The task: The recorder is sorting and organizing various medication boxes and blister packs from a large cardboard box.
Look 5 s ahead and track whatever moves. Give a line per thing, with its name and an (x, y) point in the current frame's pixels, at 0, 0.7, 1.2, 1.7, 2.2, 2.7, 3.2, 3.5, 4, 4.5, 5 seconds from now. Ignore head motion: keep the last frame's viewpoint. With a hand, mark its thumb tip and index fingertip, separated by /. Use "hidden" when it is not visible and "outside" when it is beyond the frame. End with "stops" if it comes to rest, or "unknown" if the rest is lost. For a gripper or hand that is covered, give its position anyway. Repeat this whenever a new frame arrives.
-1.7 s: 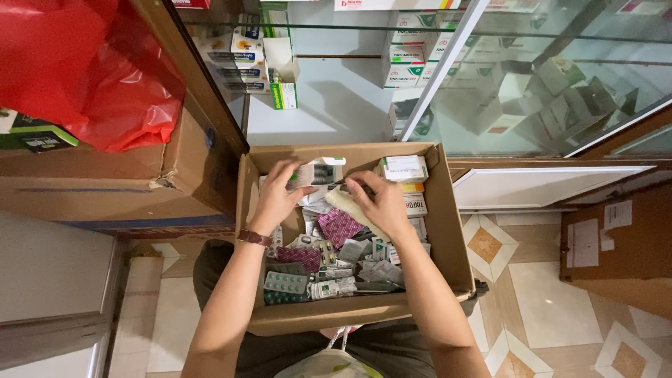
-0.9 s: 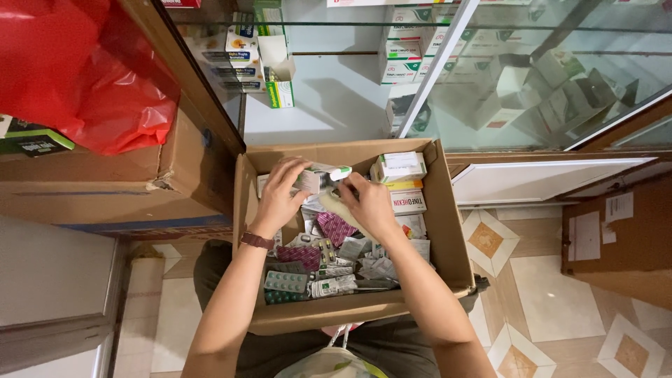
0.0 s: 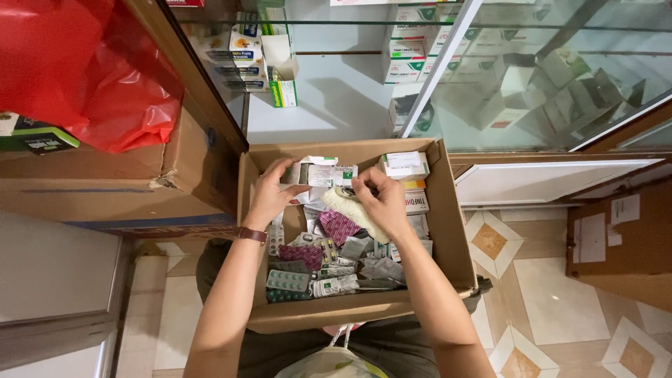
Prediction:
white and green medicine box: (311, 173) (317, 176) (322, 173) (325, 118) (330, 115) (335, 115) (319, 115) stops
cream folded cloth: (352, 211) (347, 212) (342, 216) (326, 254) (323, 242) (338, 232) (362, 186) (354, 192) (347, 175) (369, 168) (356, 175)
left hand: (307, 187)/(297, 159) (312, 188)/(303, 160) (319, 191)/(309, 160) (322, 138)/(306, 110) (327, 130)/(318, 109) (325, 133)/(318, 103) (351, 182)/(339, 159) (351, 188)/(339, 161) (341, 180)/(327, 153) (336, 244)/(334, 246) (339, 266)/(336, 269)
right hand: (355, 181)/(359, 189) (348, 184)/(352, 187) (338, 190)/(339, 180) (315, 237)/(315, 230) (316, 230)/(321, 224) (329, 212)/(328, 208) (374, 158)/(359, 158) (361, 167)/(355, 166) (355, 170)/(358, 152) (363, 165)/(375, 154) (350, 177)/(358, 160)

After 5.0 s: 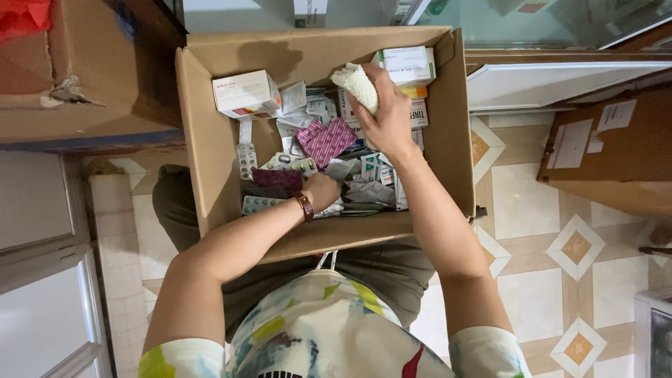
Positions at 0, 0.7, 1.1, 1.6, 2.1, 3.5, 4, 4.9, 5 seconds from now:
cream folded cloth: (358, 89) (368, 93) (345, 92) (298, 91) (283, 120) (284, 133) (329, 162) (349, 130) (343, 136)
white blister pack with green print: hidden hidden (299, 99) (303, 119) (269, 79) (272, 105) (256, 117) outside outside
left hand: (327, 193)/(323, 196) (322, 176)/(317, 172) (291, 77)/(291, 77) (291, 86)/(297, 63) (248, 71)/(258, 39) (244, 69)/(269, 57) (187, 55)/(208, 40) (244, 6)/(255, 18) outside
right hand: (349, 93)/(362, 67) (368, 88)/(382, 62) (340, 82)/(344, 53) (309, 117)/(292, 86) (300, 143)/(273, 114) (293, 155)/(270, 124) (310, 155)/(294, 130) (342, 114)/(336, 95) (331, 121)/(326, 99)

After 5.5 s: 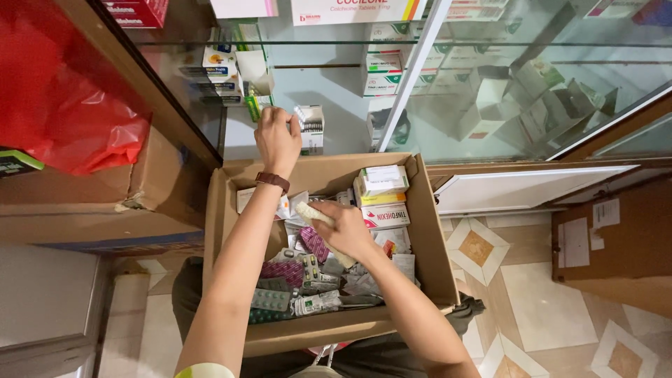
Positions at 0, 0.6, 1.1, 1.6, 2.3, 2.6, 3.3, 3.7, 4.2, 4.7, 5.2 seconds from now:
cream folded cloth: (323, 226) (320, 221) (319, 222) (342, 204) (342, 197) (339, 196) (341, 194) (351, 194) (331, 203) (305, 214) (348, 215)
white blister pack with green print: hidden hidden hidden hidden hidden hidden hidden (319, 226) (312, 203) (300, 187) (304, 196)
left hand: (294, 118)/(288, 120) (293, 111)/(286, 111) (308, 133)/(300, 127) (305, 146)/(303, 132) (325, 286)/(325, 288) (327, 289)/(327, 291) (330, 285)/(328, 285) (330, 237)/(331, 233) (303, 188)/(323, 182) (279, 180)/(306, 165) (304, 185)/(308, 182)
right hand: (316, 224)/(312, 204) (314, 223)/(311, 202) (314, 224)/(310, 202) (337, 195)/(342, 177) (342, 192)/(340, 173) (338, 194)/(337, 173) (339, 193)/(338, 172) (349, 185)/(350, 171) (330, 199)/(329, 179) (309, 229)/(296, 203) (340, 207)/(338, 189)

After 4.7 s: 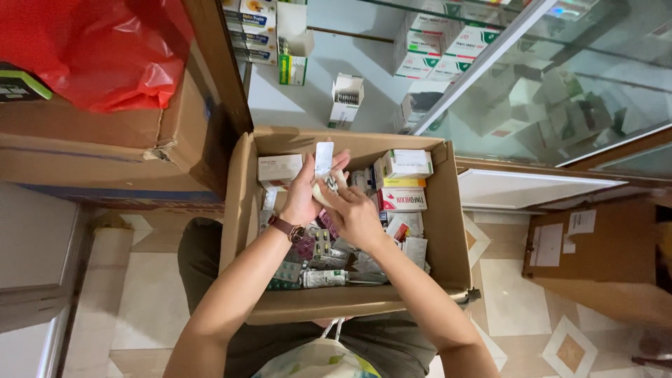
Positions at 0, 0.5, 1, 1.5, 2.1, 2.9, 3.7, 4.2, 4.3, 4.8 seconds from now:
cream folded cloth: (329, 192) (371, 198) (344, 171) (337, 204) (362, 216) (342, 209) stops
white blister pack with green print: (323, 164) (323, 174) (319, 167) (315, 160) (334, 170) (332, 96) (336, 89) hidden hidden hidden
left hand: (304, 154)/(331, 142) (326, 163)/(328, 160) (330, 169)/(353, 167) (302, 150)/(316, 135) (311, 154)/(315, 156) (329, 92)/(316, 97) (336, 84)/(328, 88) (334, 94)/(328, 94) (333, 99)/(329, 94) (334, 107)/(331, 93)
right hand: (330, 208)/(322, 180) (364, 190)/(362, 170) (340, 192)/(339, 167) (344, 220)/(330, 199) (349, 210)/(342, 188) (346, 220)/(338, 198) stops

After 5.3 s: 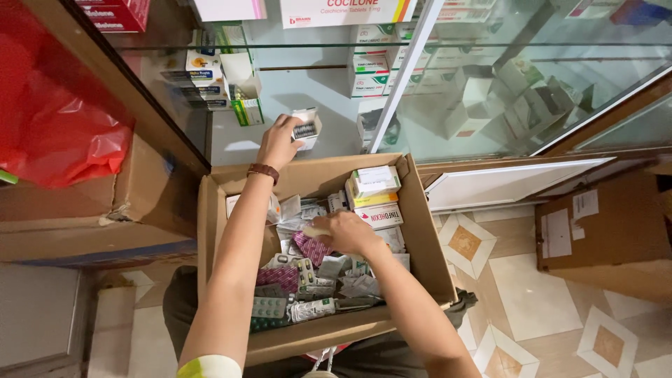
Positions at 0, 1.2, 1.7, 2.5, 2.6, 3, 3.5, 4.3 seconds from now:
white and green medicine box: (304, 128) (308, 207) (308, 207) (311, 209) (312, 210) (299, 204) (302, 223) (305, 224)
cream folded cloth: (316, 230) (380, 244) stops
left hand: (301, 144)/(300, 124) (302, 226)/(297, 200) (301, 228)/(296, 200) (304, 228)/(299, 200) (304, 228)/(300, 202) (303, 223)/(288, 193) (298, 218)/(299, 197) (304, 222)/(292, 191)
right hand: (318, 239)/(312, 220) (324, 213)/(325, 191) (320, 214)/(325, 191) (314, 216)/(325, 193) (315, 215)/(326, 194) (314, 218)/(323, 188) (312, 221)/(309, 201) (320, 207)/(315, 199)

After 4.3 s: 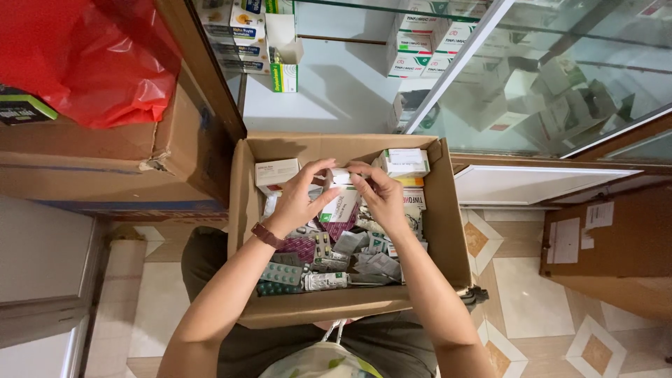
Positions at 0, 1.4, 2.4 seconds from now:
white and green medicine box: (339, 194) (342, 189) (371, 108)
left hand: (339, 192)/(330, 160) (339, 192)/(334, 181) (334, 178)/(333, 157)
right hand: (354, 179)/(350, 171) (350, 192)/(346, 177) (379, 116)/(396, 95)

